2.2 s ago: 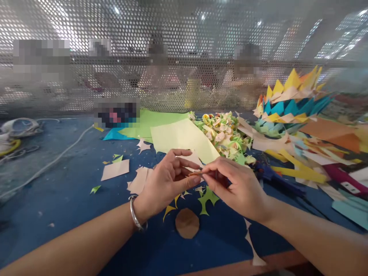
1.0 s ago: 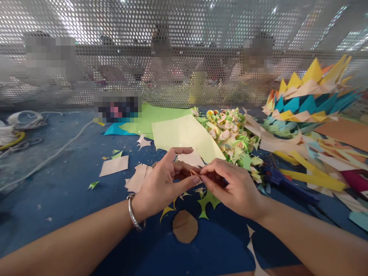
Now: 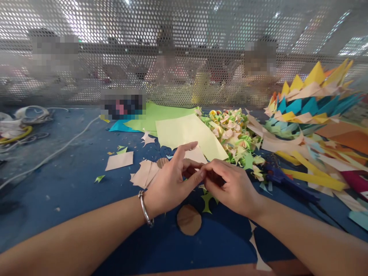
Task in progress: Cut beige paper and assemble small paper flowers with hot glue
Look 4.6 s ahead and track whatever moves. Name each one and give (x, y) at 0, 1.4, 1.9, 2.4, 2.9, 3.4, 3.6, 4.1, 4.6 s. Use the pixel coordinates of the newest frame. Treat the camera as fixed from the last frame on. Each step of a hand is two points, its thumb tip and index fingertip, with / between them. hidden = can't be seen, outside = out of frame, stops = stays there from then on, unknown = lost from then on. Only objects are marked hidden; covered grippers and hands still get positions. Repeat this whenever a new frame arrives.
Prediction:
small folded beige paper piece: (203, 170) (206, 174) (205, 174) (203, 176) (200, 171) (202, 174) (202, 175) (204, 174) (204, 179)
left hand: (206, 174)/(198, 147) (208, 178)/(209, 174) (205, 176)/(207, 175) (204, 176)/(202, 180) (201, 173)/(199, 174) (202, 176)/(200, 178) (203, 176)/(199, 179) (206, 178)/(201, 178) (203, 181)/(202, 182)

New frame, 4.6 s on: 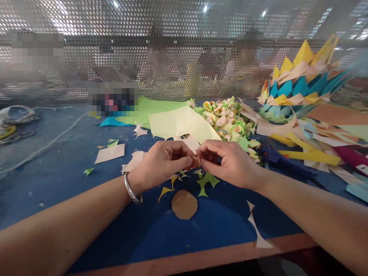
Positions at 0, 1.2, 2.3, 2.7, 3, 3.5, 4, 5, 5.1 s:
small folded beige paper piece: (197, 161) (197, 161) (196, 167) (198, 157) (201, 154) (201, 155) (201, 154) (199, 157) (199, 157)
left hand: (196, 162)/(195, 164) (196, 159)/(194, 159) (196, 157)/(193, 158) (187, 148)/(187, 147) (190, 159)/(195, 160) (191, 160)/(195, 158) (190, 161)/(196, 159) (197, 160)/(195, 159) (197, 160)/(195, 159)
right hand: (201, 162)/(199, 163) (202, 163)/(201, 163) (200, 170)/(195, 166) (199, 161)/(198, 158) (201, 158)/(201, 154) (200, 160)/(201, 155) (199, 159)/(200, 155) (199, 159)/(199, 158) (199, 159)/(199, 159)

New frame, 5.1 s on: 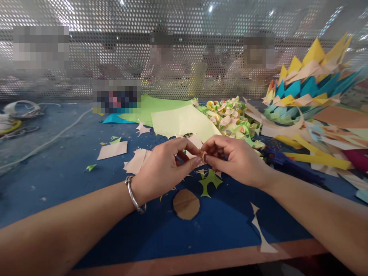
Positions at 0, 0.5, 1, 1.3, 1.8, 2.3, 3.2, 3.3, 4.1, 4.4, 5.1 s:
small folded beige paper piece: (202, 156) (201, 159) (199, 160) (199, 162) (199, 161) (200, 164) (200, 166) (200, 167) (195, 158) (198, 159) (200, 161)
blue hot glue gun: (286, 163) (286, 163) (286, 163) (286, 163) (286, 163) (286, 163) (286, 163) (286, 163) (286, 163) (286, 163) (300, 155)
left hand: (200, 159)/(198, 158) (193, 160)/(198, 162) (192, 163)/(196, 166) (192, 167)/(197, 169) (192, 167)/(195, 168) (193, 167)/(195, 170) (191, 170)/(193, 172) (191, 171)/(192, 173) (189, 160)/(186, 159) (195, 160)/(189, 163) (194, 162)/(191, 164)
right hand: (202, 159)/(203, 158) (201, 163)/(204, 163) (201, 164)/(204, 167) (202, 165)/(205, 169) (202, 165)/(203, 169) (202, 166)/(203, 170) (202, 167)/(202, 172) (202, 168)/(201, 172) (236, 143)/(234, 144) (284, 163)/(281, 158) unknown

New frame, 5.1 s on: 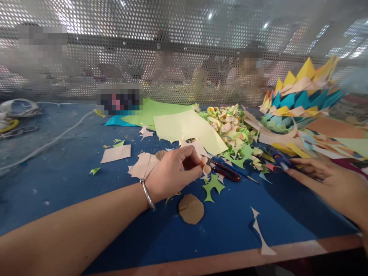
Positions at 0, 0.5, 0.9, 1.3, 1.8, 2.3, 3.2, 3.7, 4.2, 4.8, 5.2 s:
small folded beige paper piece: (206, 166) (207, 168) (208, 166) (209, 169) (211, 172) (211, 173) (195, 151) (195, 144) (192, 145) (194, 148) (201, 155)
blue hot glue gun: (296, 163) (304, 159) (311, 173) (285, 192) (279, 194) (277, 195) (298, 172) (275, 161) (278, 167) stops
tiny cream paper flower: hidden hidden hidden hidden hidden hidden hidden hidden hidden (191, 140) (207, 152)
left hand: (200, 168)/(198, 169) (200, 171)/(202, 172) (203, 173)/(204, 174) (204, 173)/(204, 176) (203, 176)/(207, 180) (202, 177)/(206, 182) (199, 150)/(193, 151) (193, 144)/(190, 146) (192, 144)/(188, 145) (195, 147)/(189, 148) (202, 156)/(195, 155)

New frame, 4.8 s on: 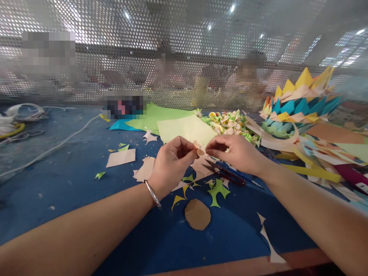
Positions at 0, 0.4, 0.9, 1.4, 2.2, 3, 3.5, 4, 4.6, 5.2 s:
small folded beige paper piece: (200, 153) (207, 159) (209, 163) (209, 163) (205, 159) (204, 159) (205, 159) (202, 156) (242, 126) hidden
tiny cream paper flower: (197, 144) (214, 156) (210, 157) (210, 160) (207, 154) (206, 155) (205, 155) (203, 153) (241, 125) hidden
left hand: (201, 152)/(195, 153) (208, 161)/(201, 159) (212, 165)/(205, 164) (212, 165)/(206, 164) (205, 160)/(198, 161) (199, 162)/(196, 162) (199, 162)/(197, 162) (201, 157)/(195, 159) (200, 151)/(195, 159) (184, 145)/(182, 141)
right hand: (206, 153)/(207, 154) (212, 152)/(211, 150) (209, 157)/(211, 156) (209, 158)/(211, 156) (208, 161)/(205, 153) (208, 158)/(206, 156) (208, 158)/(208, 159) (205, 160)/(206, 159) (241, 126)/(245, 132) (230, 135)/(233, 139)

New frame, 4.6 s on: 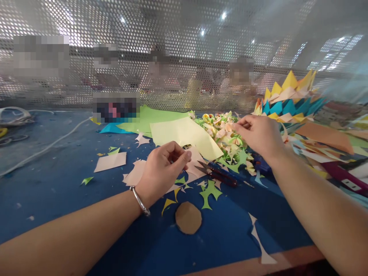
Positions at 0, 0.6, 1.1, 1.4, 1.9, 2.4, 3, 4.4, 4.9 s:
beige paper sheet with scalloped cut edges: (195, 164) (195, 164) (195, 164) (193, 164) (191, 141) (191, 142) (186, 144) (186, 154) (186, 159)
brown cardboard circle: (188, 218) (188, 218) (188, 218) (188, 218) (188, 218) (188, 218) (189, 219) (196, 160) (197, 159)
left hand: (190, 153)/(185, 161) (176, 148)/(174, 143) (181, 152)/(178, 142) (184, 154)/(184, 139) (181, 139)/(181, 130) (186, 136)/(172, 119) (192, 150)/(179, 155) (185, 151)/(184, 163) (182, 155)/(179, 165)
right hand: (232, 127)/(236, 133) (221, 137)/(224, 140) (210, 153)/(213, 155) (206, 167)/(209, 169) (201, 152)/(204, 147) (201, 153)/(205, 154) (191, 237)/(187, 208) (197, 170)/(194, 152) (197, 170)/(196, 152)

